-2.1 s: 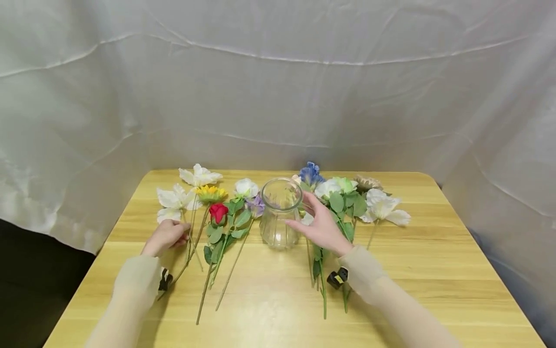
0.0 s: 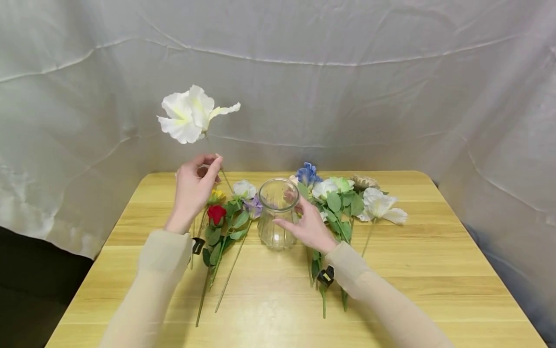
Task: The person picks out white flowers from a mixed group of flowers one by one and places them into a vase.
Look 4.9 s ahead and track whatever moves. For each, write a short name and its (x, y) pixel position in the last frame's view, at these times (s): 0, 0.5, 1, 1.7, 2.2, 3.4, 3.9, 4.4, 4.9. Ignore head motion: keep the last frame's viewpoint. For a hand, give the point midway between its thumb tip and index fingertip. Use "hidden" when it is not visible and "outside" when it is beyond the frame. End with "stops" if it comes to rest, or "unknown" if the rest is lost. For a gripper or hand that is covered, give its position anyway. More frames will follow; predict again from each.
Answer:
white iris flower: (192, 117) (203, 97) (237, 127) (268, 139) (275, 144) (298, 179) stops
left hand: (223, 159) (242, 143) (261, 165) (275, 178) (277, 181) (256, 190) (213, 207) (193, 216) (197, 211)
right hand: (280, 207) (281, 207) (281, 206) (281, 206) (281, 207) (292, 219) (293, 228) (266, 244) (238, 246)

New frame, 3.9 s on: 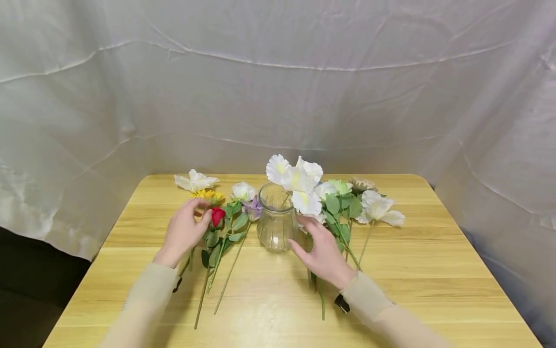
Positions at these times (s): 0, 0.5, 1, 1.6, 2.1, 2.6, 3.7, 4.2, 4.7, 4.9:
white iris flower: (196, 182) (196, 182) (196, 182) (196, 182) (196, 181) (187, 184) (173, 143) (186, 131) (198, 124) (204, 121)
left hand: (213, 208) (193, 217) (196, 213) (192, 215) (194, 218) (189, 217) (186, 190) (197, 182) (207, 176) (211, 174)
right hand: (293, 230) (266, 246) (238, 248) (235, 248) (241, 250) (253, 246) (275, 240) (278, 238) stops

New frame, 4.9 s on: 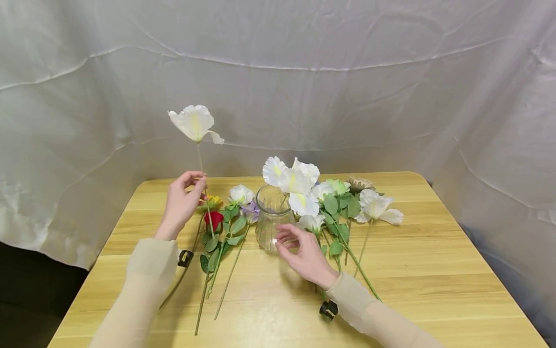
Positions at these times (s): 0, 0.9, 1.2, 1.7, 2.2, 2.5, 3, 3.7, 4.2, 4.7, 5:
white iris flower: (195, 125) (218, 96) (220, 69) (217, 60) (215, 61) (223, 69) (234, 93) (259, 119) (262, 133) (265, 142) (257, 155)
left hand: (208, 178) (230, 157) (236, 144) (242, 140) (245, 140) (249, 145) (256, 159) (267, 176) (270, 186) stops
right hand: (278, 238) (287, 230) (290, 224) (281, 218) (281, 212) stops

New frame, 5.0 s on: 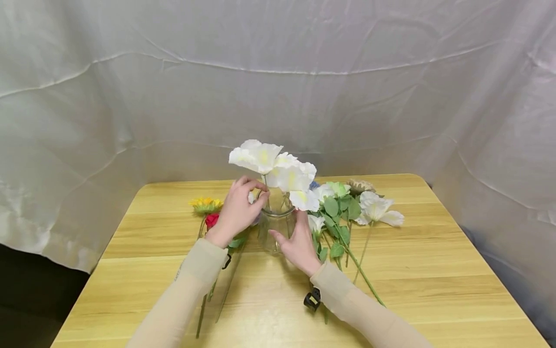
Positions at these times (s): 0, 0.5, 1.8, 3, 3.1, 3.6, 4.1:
white iris flower: (258, 158) (257, 154) (268, 152) stops
left hand: (270, 192) (267, 184) (248, 188) (226, 238) (226, 238) (230, 238) (232, 238)
right hand: (282, 215) (282, 215) (289, 228) (256, 252) (256, 252) (259, 252) (261, 253)

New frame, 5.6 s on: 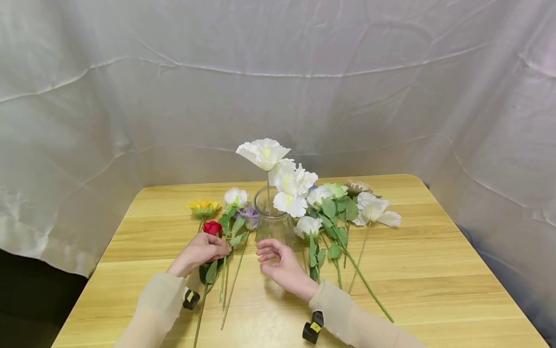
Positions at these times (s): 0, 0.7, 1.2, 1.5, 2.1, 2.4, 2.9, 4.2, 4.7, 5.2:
white rose with leafy stem: (235, 198) (229, 185) (220, 173) (215, 165) (207, 150) (204, 144) (200, 122) (204, 51) (232, 72) (224, 91)
left hand: (230, 251) (228, 242) (225, 235) (225, 229) (222, 215) (220, 211) (220, 197) (240, 155) (256, 166) (252, 176)
right hand: (260, 257) (264, 256) (267, 250) (272, 245) (278, 239) (281, 236) (289, 229) (283, 218) stops

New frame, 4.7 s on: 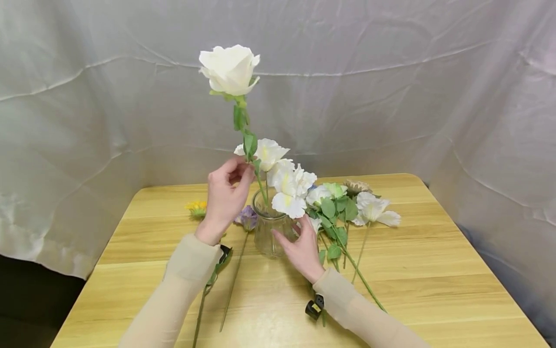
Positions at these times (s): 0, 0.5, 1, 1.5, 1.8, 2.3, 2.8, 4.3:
white rose with leafy stem: (229, 72) (221, 91) (241, 95) (276, 104) (268, 115) (272, 130) (278, 137) (291, 179)
left hand: (254, 167) (250, 177) (255, 180) (265, 180) (262, 190) (263, 198) (264, 193) (271, 202)

